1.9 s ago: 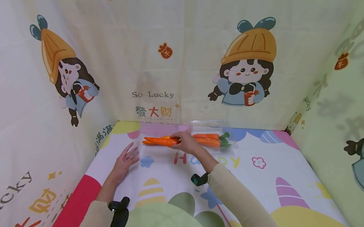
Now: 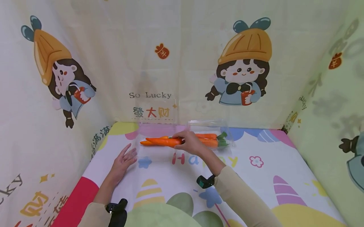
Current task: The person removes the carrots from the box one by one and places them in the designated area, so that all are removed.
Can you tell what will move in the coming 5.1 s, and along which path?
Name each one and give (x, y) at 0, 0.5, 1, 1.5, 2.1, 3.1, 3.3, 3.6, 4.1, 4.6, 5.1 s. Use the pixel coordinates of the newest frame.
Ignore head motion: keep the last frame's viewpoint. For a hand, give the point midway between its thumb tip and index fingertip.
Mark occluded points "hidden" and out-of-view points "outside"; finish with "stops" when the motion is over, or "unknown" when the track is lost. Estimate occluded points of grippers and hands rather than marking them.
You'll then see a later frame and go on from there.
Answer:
red-orange toy carrot with green leaves: (166, 142) (171, 141) (174, 142) (178, 142) (181, 143) (186, 142) (187, 142) (189, 142) (192, 142) (198, 143) (206, 144)
right hand: (171, 144) (176, 143) (179, 143) (183, 144) (186, 145) (191, 144) (192, 144) (193, 144) (196, 144) (205, 145) (212, 148)

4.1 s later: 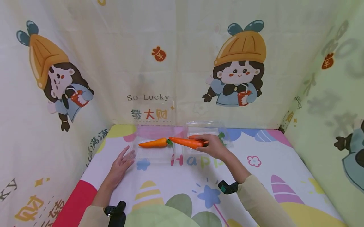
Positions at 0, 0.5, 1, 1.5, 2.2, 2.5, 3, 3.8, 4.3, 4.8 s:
red-orange toy carrot with green leaves: (189, 143) (196, 143) (203, 145) (208, 147) (211, 148) (214, 149) (218, 152) (223, 153) (226, 154) (230, 155)
right hand: (193, 145) (202, 146) (210, 148) (214, 150) (218, 152) (221, 154) (225, 156) (229, 157) (232, 158) (236, 159)

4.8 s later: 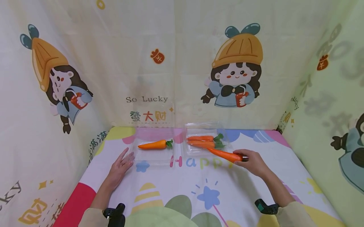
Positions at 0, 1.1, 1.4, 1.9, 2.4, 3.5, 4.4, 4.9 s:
red-orange toy carrot with green leaves: (229, 156) (236, 158) (237, 159) (240, 160) (243, 161) (247, 161) stops
right hand: (235, 160) (243, 163) (244, 162) (247, 163) (249, 165) (254, 165) (254, 163) (254, 162)

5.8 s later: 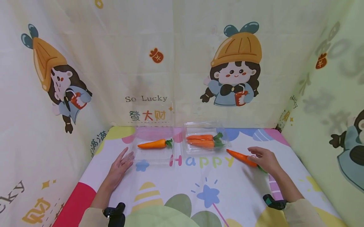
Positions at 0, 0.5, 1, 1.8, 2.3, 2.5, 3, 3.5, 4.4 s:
right hand: (249, 155) (246, 154) (241, 153) (235, 154) (230, 154) (228, 155) (223, 155) (217, 155) (207, 153)

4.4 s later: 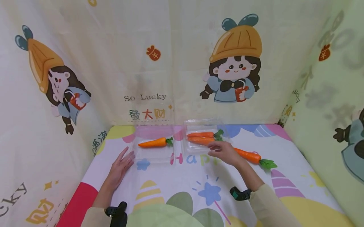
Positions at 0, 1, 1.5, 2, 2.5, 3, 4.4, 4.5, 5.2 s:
left hand: (126, 153) (125, 153) (126, 153) (127, 152) (126, 153) (125, 155) (122, 161) stops
right hand: (207, 151) (197, 150) (192, 149) (187, 147) (185, 148) (180, 148) (165, 146) (163, 146) (156, 146)

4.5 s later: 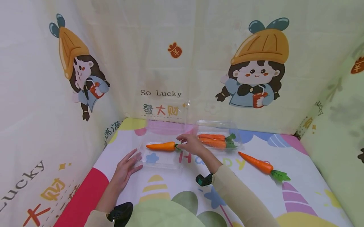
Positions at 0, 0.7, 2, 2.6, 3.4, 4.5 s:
yellow-orange toy carrot with green leaves: (163, 147) (163, 147) (162, 146) (164, 144) (166, 145) (180, 145)
right hand: (175, 144) (168, 143) (165, 148) (166, 147) (168, 146) (177, 148)

